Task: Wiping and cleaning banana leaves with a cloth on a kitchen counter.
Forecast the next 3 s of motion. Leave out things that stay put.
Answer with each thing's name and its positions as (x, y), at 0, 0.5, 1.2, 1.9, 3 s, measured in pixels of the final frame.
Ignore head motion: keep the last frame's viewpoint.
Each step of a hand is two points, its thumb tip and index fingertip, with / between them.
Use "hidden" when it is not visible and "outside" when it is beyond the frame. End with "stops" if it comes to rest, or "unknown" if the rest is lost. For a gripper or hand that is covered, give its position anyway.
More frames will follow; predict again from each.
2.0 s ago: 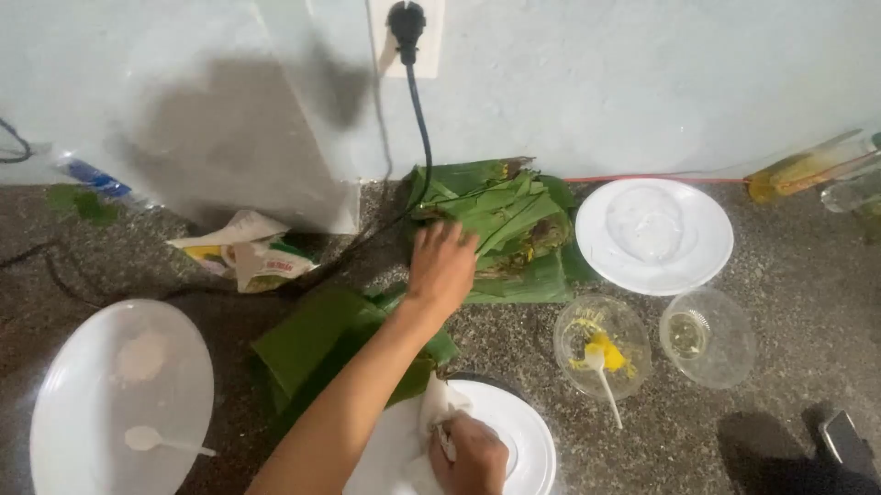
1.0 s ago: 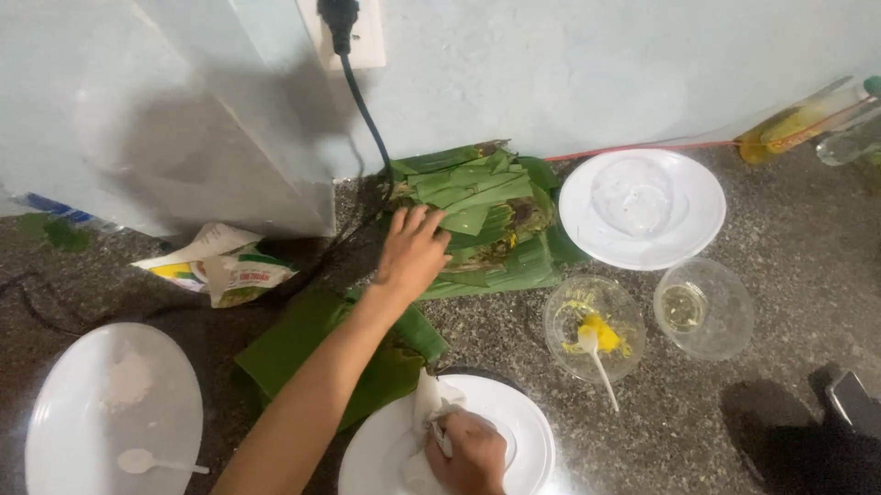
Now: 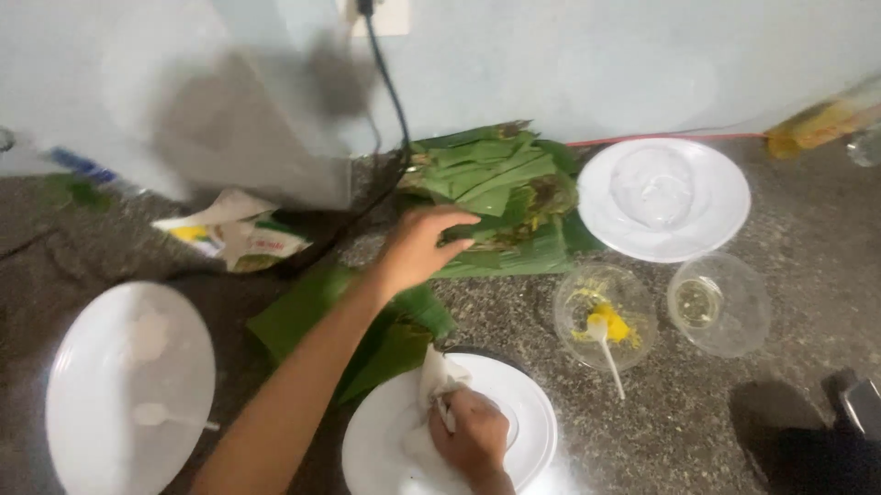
large folded banana leaf: (344, 330) (373, 331) (368, 331) (340, 323) (359, 325)
small stack of dark banana leaves: hidden (344, 364) (339, 363) (320, 370) (339, 362)
left hand: (468, 244)/(480, 219) (354, 317)/(314, 264) (347, 335)/(338, 310) (280, 348)/(307, 329) (305, 340)/(282, 332)

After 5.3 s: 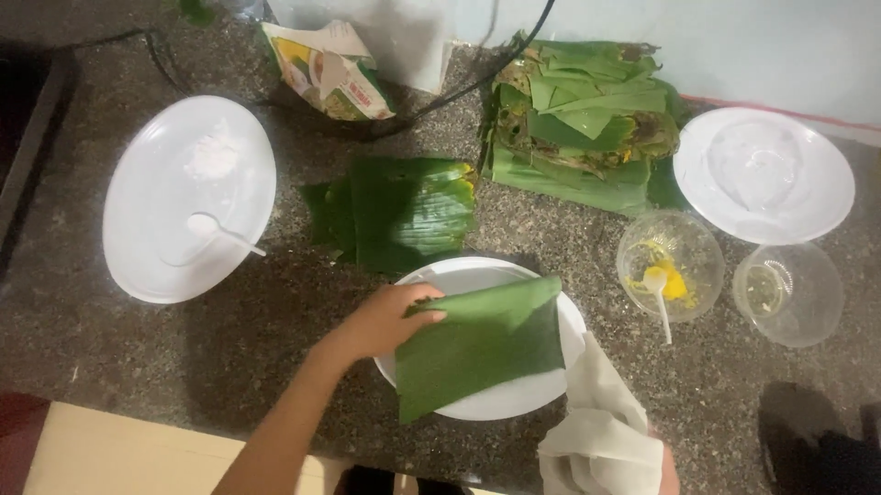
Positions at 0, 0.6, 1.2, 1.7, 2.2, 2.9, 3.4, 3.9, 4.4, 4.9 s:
white cloth: (599, 433) (511, 367) (515, 334) (453, 302) (562, 344) (564, 337) (466, 332) (467, 332) (494, 334) (484, 356)
large folded banana leaf: (479, 344) (466, 341) (464, 346) (502, 328) (482, 328) (482, 329) (484, 326) (485, 323) (479, 321) (485, 326)
left hand: (439, 311)/(443, 296) (433, 341)/(438, 315) (444, 373)/(441, 324) (448, 366)/(446, 318) (452, 358)/(446, 309) (454, 358)/(448, 309) (450, 373)/(447, 315) (448, 362)/(446, 311) (453, 359)/(446, 311) (454, 370)/(446, 323)
right hand: (627, 417)/(595, 365) (504, 373)/(510, 359) (534, 377)/(539, 343) (448, 356)/(443, 322) (563, 353)/(566, 331) (550, 359)/(549, 347) (469, 328)/(483, 302) (472, 361)/(458, 321) (499, 359)/(467, 337) (482, 386)/(470, 364)

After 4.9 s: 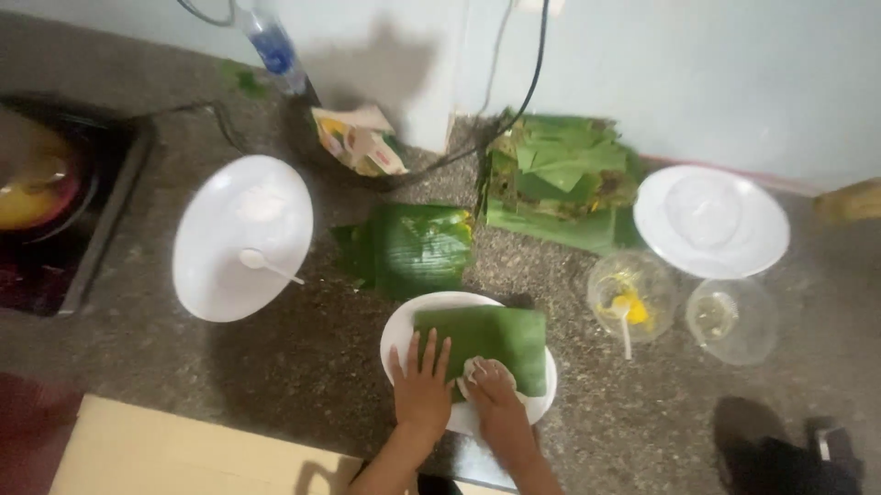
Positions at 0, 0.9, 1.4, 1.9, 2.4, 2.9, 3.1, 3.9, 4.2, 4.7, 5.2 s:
white cloth: (482, 374) outside (587, 472) (430, 348) (465, 364) (549, 395) (546, 441) (609, 463) (441, 352) (554, 408) (552, 468)
large folded banana leaf: (482, 346) (504, 392) (468, 365) (478, 354) (477, 360) (479, 365) (471, 367) (482, 339) (469, 337) (465, 341) (493, 336)
left hand: (455, 386)/(448, 344) (469, 372)/(446, 323) (418, 365)/(407, 321) (445, 384)/(446, 341) (449, 390)/(450, 343) (443, 378)/(450, 344) (442, 326)/(433, 279) (428, 368)/(465, 374) (420, 390)/(435, 392) (431, 364)/(426, 350) (435, 315)/(422, 297)
right hand: (480, 401)/(470, 381) outside/(611, 463) (608, 458)/(604, 429) (434, 360)/(433, 329) (484, 348)/(479, 338) (556, 393)/(559, 372) (552, 464)/(562, 429) (617, 481)/(632, 451) (459, 376)/(450, 347) (567, 428)/(560, 396) outside/(575, 460)

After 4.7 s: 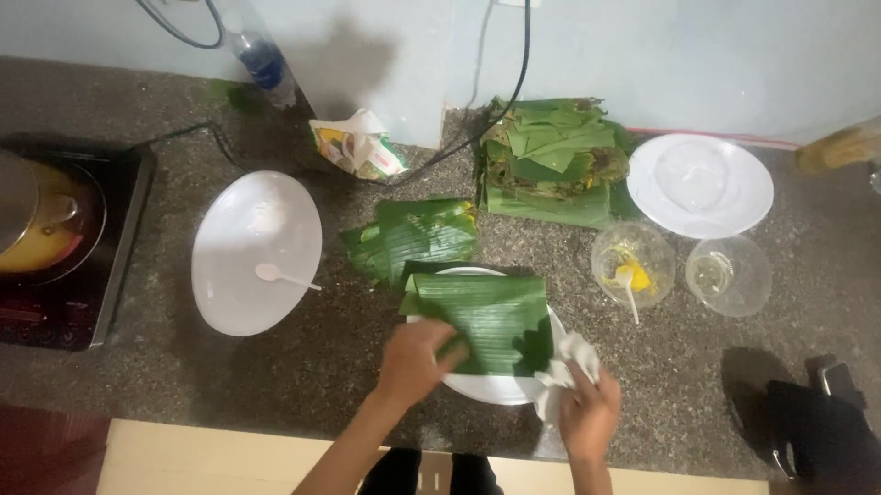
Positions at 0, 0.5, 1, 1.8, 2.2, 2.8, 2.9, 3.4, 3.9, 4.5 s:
white cloth: (564, 371) (566, 420) (498, 351) (557, 370) (499, 320) (502, 323) (502, 322) (503, 323) (496, 334) (565, 329)
large folded banana leaf: (482, 320) (506, 312) (482, 328) (454, 288) (471, 181) (431, 213) stops
small banana leaf with yellowed edge: (427, 235) (427, 235) (427, 235) (427, 235) (427, 235) (403, 246) (399, 247) (383, 254) (350, 225) (452, 316)
left hand: (454, 342)/(448, 331) (455, 298)/(441, 285) (447, 334)/(436, 331) (436, 276)/(422, 299) (423, 173)/(390, 205) (398, 256)/(383, 240) (402, 272)/(386, 244) (403, 254)/(367, 234) (332, 222)/(328, 222) (419, 318)/(419, 322)
right hand: (577, 388)/(568, 360) (581, 446)/(585, 410) (498, 363)/(500, 337) (556, 370)/(563, 349) (493, 333)/(499, 309) (494, 336)/(508, 310) (494, 336)/(509, 312) (498, 339)/(508, 313) (494, 338)/(504, 317) (572, 333)/(578, 319)

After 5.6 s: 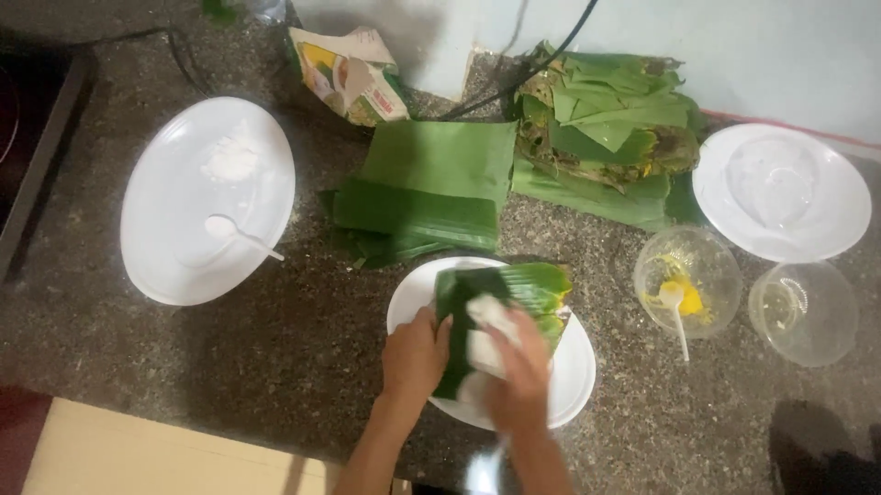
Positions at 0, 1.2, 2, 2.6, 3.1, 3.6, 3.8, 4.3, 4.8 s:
white cloth: (487, 337) (551, 344) (591, 385) (509, 334) (490, 306) (491, 279) (489, 279) (588, 403) (550, 408)
small banana leaf with yellowed edge: (496, 323) (489, 352) (487, 317) (487, 314) (496, 323) (501, 330) (500, 330) (492, 326) (493, 313)
left hand: (449, 320)/(437, 336) (442, 337)/(432, 349) (440, 343)/(443, 328) (462, 352)/(453, 303) (466, 354)/(458, 305) (472, 361)/(461, 309) (471, 363)/(460, 310) (468, 332)/(442, 291) (464, 305)/(412, 248)
right hand: (497, 357)/(489, 322) (562, 358)/(550, 315) (598, 379)/(575, 357) (516, 360)/(502, 323) (496, 341)/(486, 302) (495, 313)/(489, 271) (494, 310)/(491, 271) (591, 406)/(602, 384) (606, 404)/(594, 386)

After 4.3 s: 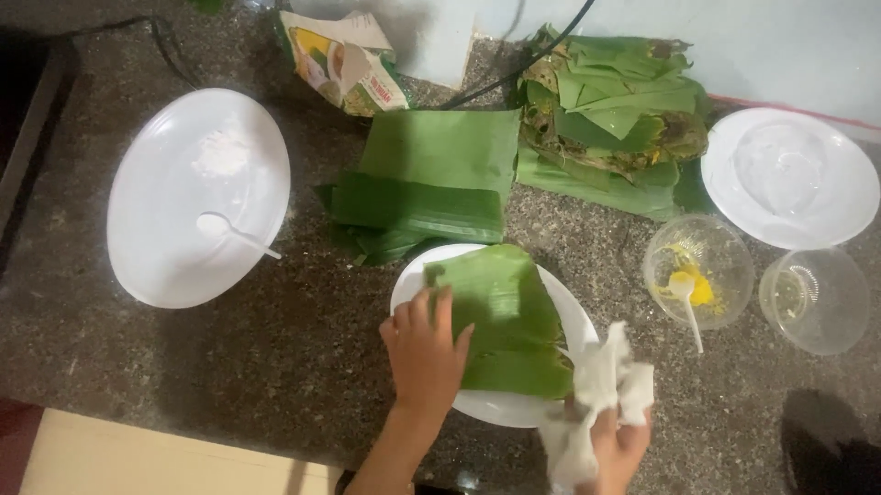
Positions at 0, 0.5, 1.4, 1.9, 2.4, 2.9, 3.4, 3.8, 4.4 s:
white cloth: (597, 399) (558, 405) (556, 394) (549, 359) (504, 295) (469, 320) (506, 328) (511, 311) (472, 299)
small banana leaf with yellowed edge: (498, 323) (499, 310) (499, 337) (498, 350) (486, 338) (505, 322) (494, 317) (496, 324) (506, 320)
left hand: (473, 329)/(445, 288) (469, 302)/(414, 244) (456, 348)/(461, 315) (469, 363)/(466, 334) (466, 335)/(466, 289) stops
right hand: (601, 402)/(612, 379) (617, 400)/(603, 382) (598, 338)/(596, 339) (584, 339)/(583, 320) (520, 341)/(497, 308) (468, 337)/(473, 301) (519, 348)/(507, 331) (531, 337)/(519, 310) (503, 326)/(478, 288)

